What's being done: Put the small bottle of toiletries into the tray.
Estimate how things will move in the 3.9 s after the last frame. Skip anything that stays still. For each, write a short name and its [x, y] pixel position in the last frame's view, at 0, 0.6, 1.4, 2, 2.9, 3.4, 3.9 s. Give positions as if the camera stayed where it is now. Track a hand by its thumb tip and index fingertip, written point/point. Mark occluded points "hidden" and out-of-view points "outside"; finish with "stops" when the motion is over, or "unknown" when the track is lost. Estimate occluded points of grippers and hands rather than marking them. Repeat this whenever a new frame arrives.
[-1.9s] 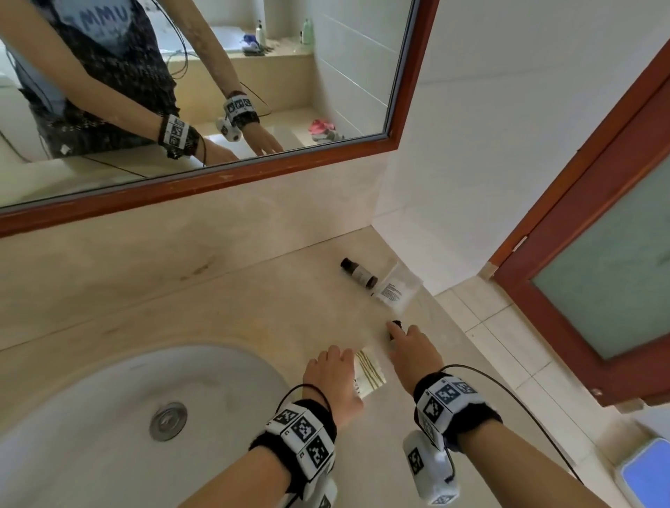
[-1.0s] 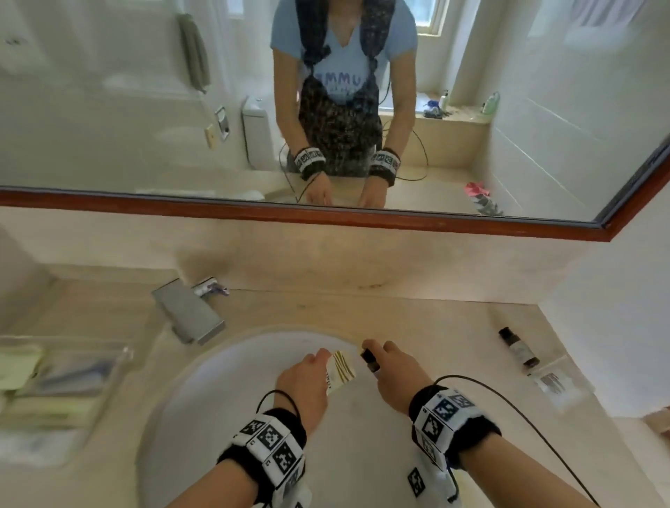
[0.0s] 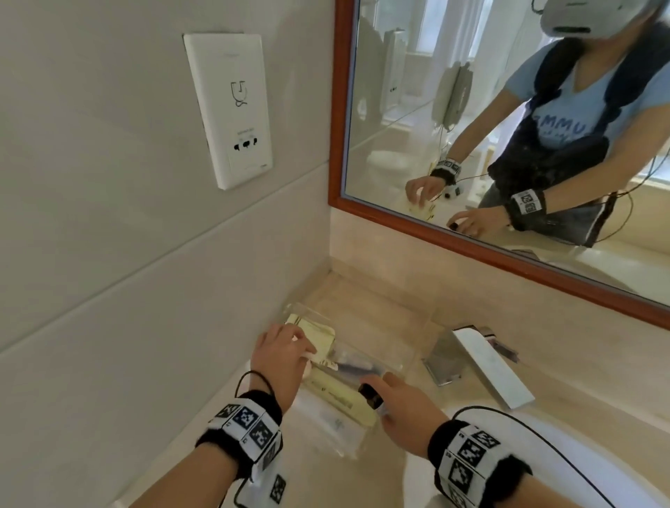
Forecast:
cream striped box: [317, 359] [310, 338] [304, 332] stops
small dark toiletry bottle: [374, 399] [356, 374] [344, 380] [344, 390] [354, 394] [360, 396] [360, 396]
round wrapped soap: [301, 366] [301, 366] [311, 368] [301, 362] [277, 353] stops
left hand: [302, 377]/[314, 364] [290, 384]/[302, 362] [323, 372]/[317, 354] [316, 362]/[303, 369] [458, 363]/[448, 353] outside outside
right hand: [384, 405]/[359, 379] [362, 380]/[342, 354] [352, 384]/[328, 354] [346, 391]/[333, 364] [492, 393]/[477, 365] outside outside

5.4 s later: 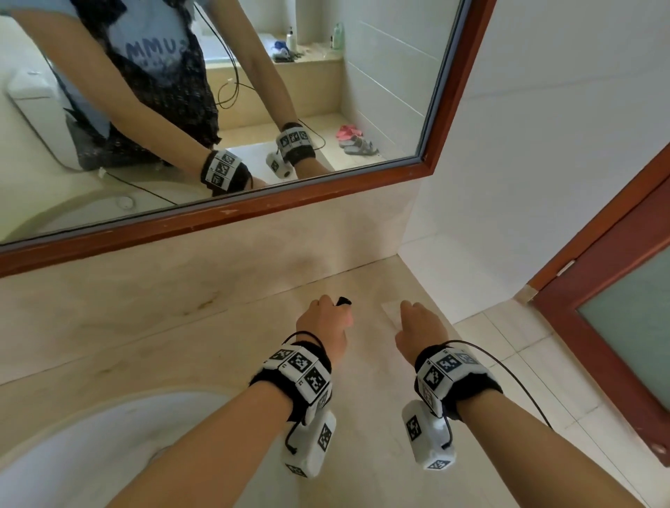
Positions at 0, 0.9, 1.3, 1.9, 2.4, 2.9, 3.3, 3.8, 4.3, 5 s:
small dark toiletry bottle: [342, 305] outside hidden outside outside outside stops
small translucent white packet: [394, 313] outside outside outside outside outside outside outside outside outside
left hand: [336, 322]/[347, 315] outside outside outside outside outside outside outside outside outside
right hand: [405, 327]/[403, 313] outside outside outside outside outside outside outside outside outside

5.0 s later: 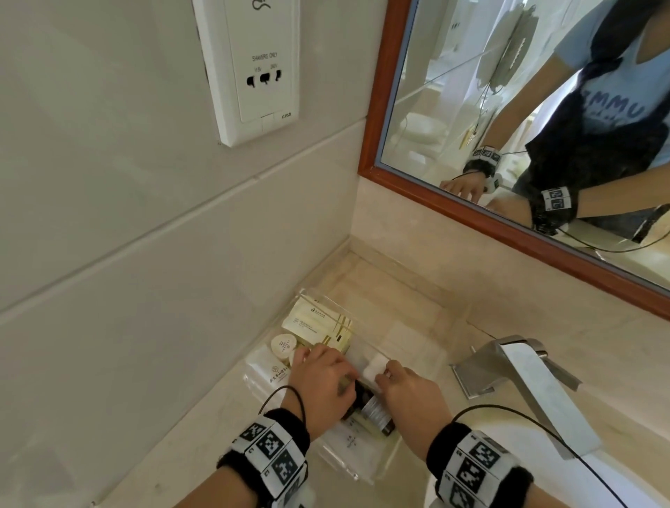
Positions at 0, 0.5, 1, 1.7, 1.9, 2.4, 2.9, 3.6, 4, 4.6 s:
small dark toiletry bottle: [375, 411] [375, 411] [361, 400] [363, 407] [361, 408] [371, 417] [358, 405] [379, 409] stops
small translucent white packet: [375, 367] [369, 364] [390, 371] stops
clear plastic tray: [335, 388] [335, 388] [335, 388] [335, 388] [335, 388] [335, 388] [335, 388] [341, 388] [343, 384] [348, 377]
left hand: [358, 377]/[362, 369] [306, 338]/[315, 321] [299, 324]/[307, 320] [310, 358]/[318, 338] [309, 360]/[311, 339] [295, 380]/[297, 371] [314, 397]/[317, 381] [292, 369]/[276, 326] [295, 354]/[285, 326] [314, 423]/[360, 331]
right hand: [404, 452]/[395, 423] [381, 392]/[376, 389] [358, 406]/[342, 377] [355, 395]/[349, 382] [356, 397]/[346, 382] [357, 390]/[359, 378] [361, 409]/[350, 378] [396, 401]/[419, 429] [403, 410]/[419, 437] [327, 473]/[371, 353]

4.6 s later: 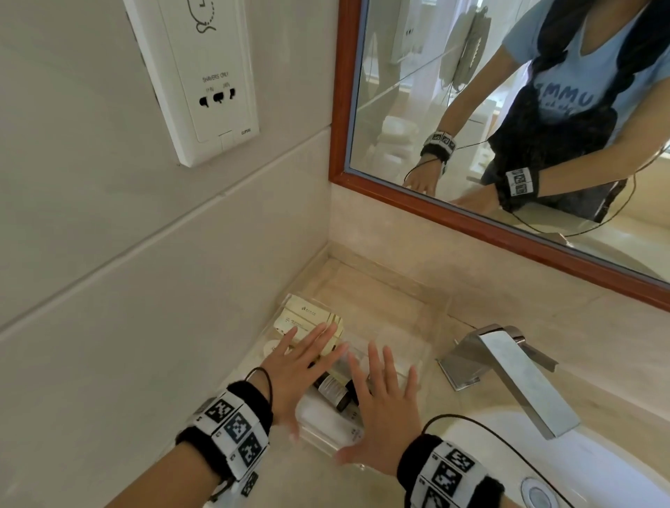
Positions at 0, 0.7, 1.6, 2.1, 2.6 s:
clear plastic tray: [335, 382] [352, 346] [354, 341] stops
left hand: [306, 432]/[342, 336] [323, 381]/[349, 320] [324, 365]/[347, 316] [317, 395]/[342, 337] [317, 395]/[341, 340]
right hand: [322, 481]/[358, 356] [351, 402]/[362, 331] [347, 352]/[355, 314] [337, 387]/[355, 349] [348, 393]/[362, 318]

